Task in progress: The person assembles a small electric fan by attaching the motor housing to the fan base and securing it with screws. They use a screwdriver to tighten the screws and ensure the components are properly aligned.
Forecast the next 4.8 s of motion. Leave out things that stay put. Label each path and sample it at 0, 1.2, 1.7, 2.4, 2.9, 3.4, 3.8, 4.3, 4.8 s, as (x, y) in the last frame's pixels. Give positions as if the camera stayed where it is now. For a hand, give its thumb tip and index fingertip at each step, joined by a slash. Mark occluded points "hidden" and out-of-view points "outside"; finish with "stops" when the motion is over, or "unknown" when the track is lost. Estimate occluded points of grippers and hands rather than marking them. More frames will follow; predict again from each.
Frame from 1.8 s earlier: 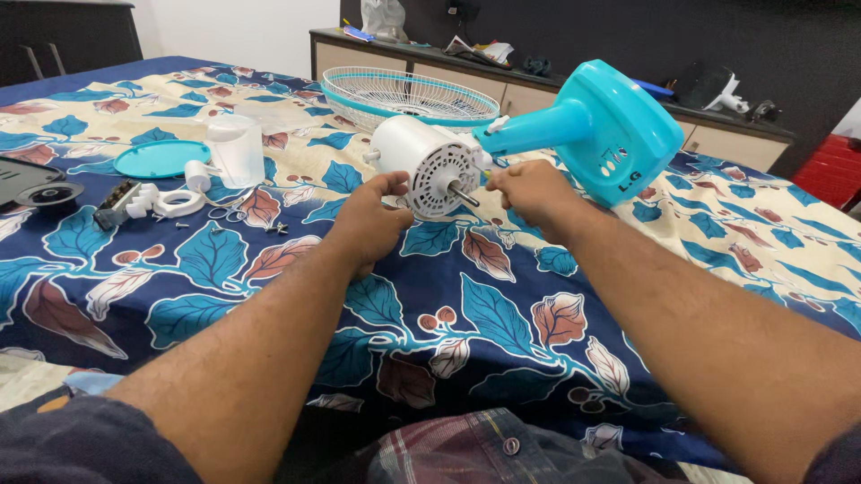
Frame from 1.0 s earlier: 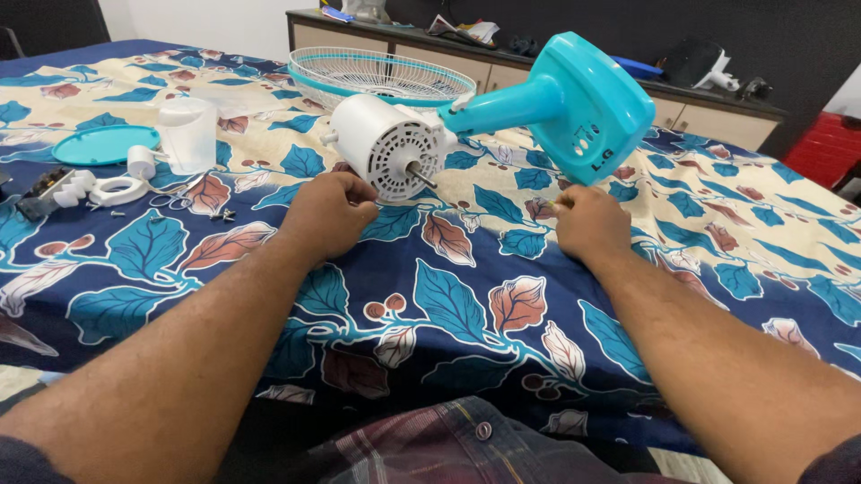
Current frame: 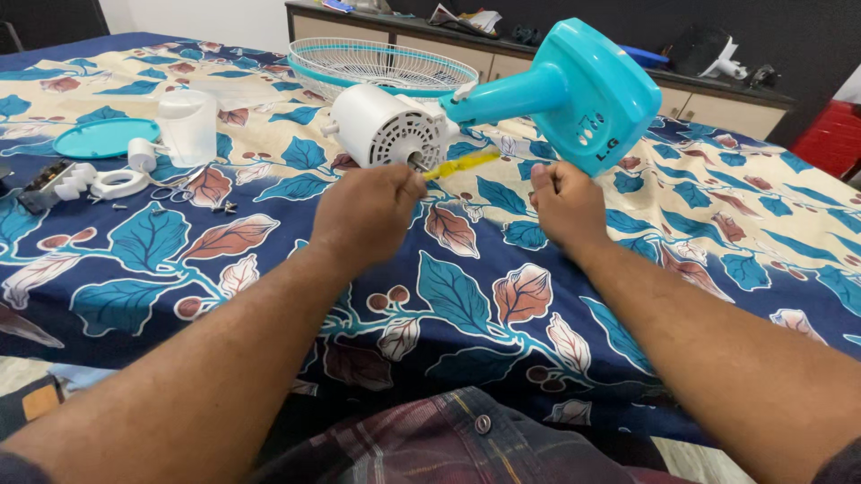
turquoise fan base with white motor housing: (509, 98) (509, 98) (509, 98) (496, 108) (496, 104) (493, 110) (500, 108) (527, 119) (543, 123)
yellow-handled screwdriver: (441, 171) (226, 178) stops
small metal screw: hidden (503, 222) (505, 223) (529, 210) hidden hidden hidden hidden hidden
left hand: (417, 182)/(415, 194) (206, 171)/(196, 168) (407, 161)/(414, 180) (377, 155)/(398, 151) (379, 153)/(391, 172) (384, 157)/(394, 174) (385, 155)/(399, 169) (391, 157)/(401, 171) (411, 169)/(416, 192)
right hand: (533, 168)/(536, 185) (511, 232)/(500, 218) (507, 231)/(498, 221) (505, 221)/(508, 216) (524, 191)/(524, 190) (617, 157)/(627, 156) (594, 153)/(621, 156) (631, 179)/(659, 184) (707, 176)/(770, 135)

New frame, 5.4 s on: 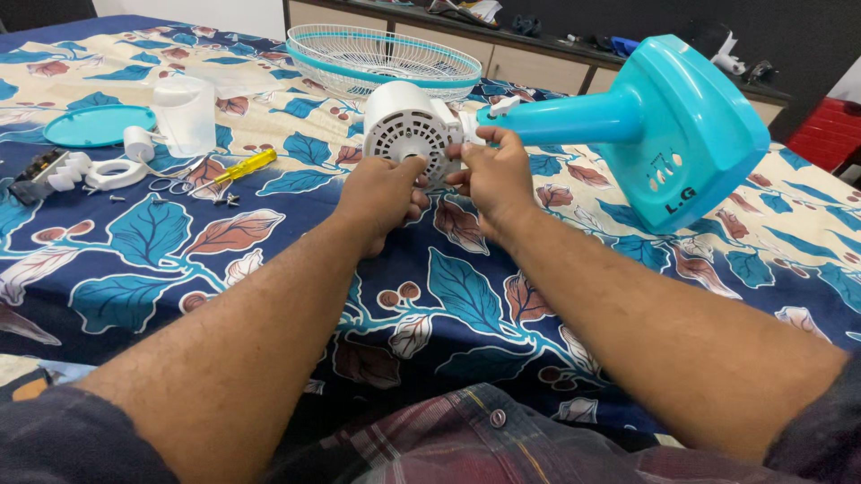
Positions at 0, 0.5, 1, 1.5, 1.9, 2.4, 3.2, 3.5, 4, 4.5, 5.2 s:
small metal screw: hidden hidden hidden (445, 151) hidden hidden hidden hidden hidden (440, 123) (446, 118)
left hand: (423, 161)/(426, 187) (419, 161)/(421, 185) (411, 131)/(433, 150) (424, 143)/(443, 150) (428, 149)/(443, 165) (437, 152)/(403, 172) (445, 162)/(435, 143) (443, 158)/(443, 144) (431, 145)/(450, 167) (437, 119)/(441, 125) (446, 119)/(448, 120)
right hand: (465, 147)/(476, 132) (446, 165)/(448, 161) (449, 157)/(452, 156) (453, 158)/(457, 158) (465, 159)/(464, 168) (449, 159)/(448, 161) (452, 156)/(452, 159) (451, 154)/(450, 159) (453, 162)/(455, 166) (457, 152)/(465, 153) (445, 163)/(463, 157)

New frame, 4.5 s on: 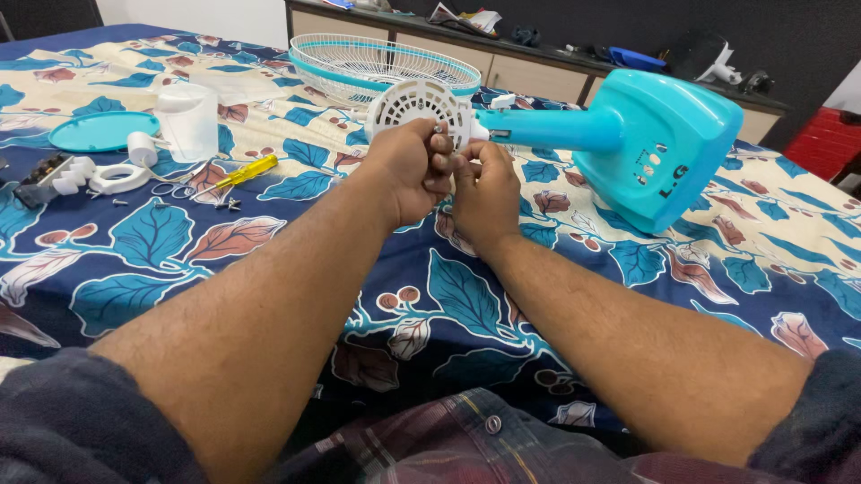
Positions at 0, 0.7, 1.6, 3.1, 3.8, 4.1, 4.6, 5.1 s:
left hand: (437, 124)/(441, 129) (446, 124)/(448, 125) (446, 128)/(448, 136) (450, 129)/(450, 134) (452, 131)/(451, 136) (450, 138)/(449, 146) (451, 146)/(453, 153) (437, 174)/(438, 185)
right hand: (457, 156)/(465, 157) (444, 167)/(462, 161) (441, 146)/(453, 137) (441, 142)/(451, 136) (454, 136)/(478, 111) (449, 138)/(475, 122) (450, 147)/(471, 128) (435, 180)/(468, 136)

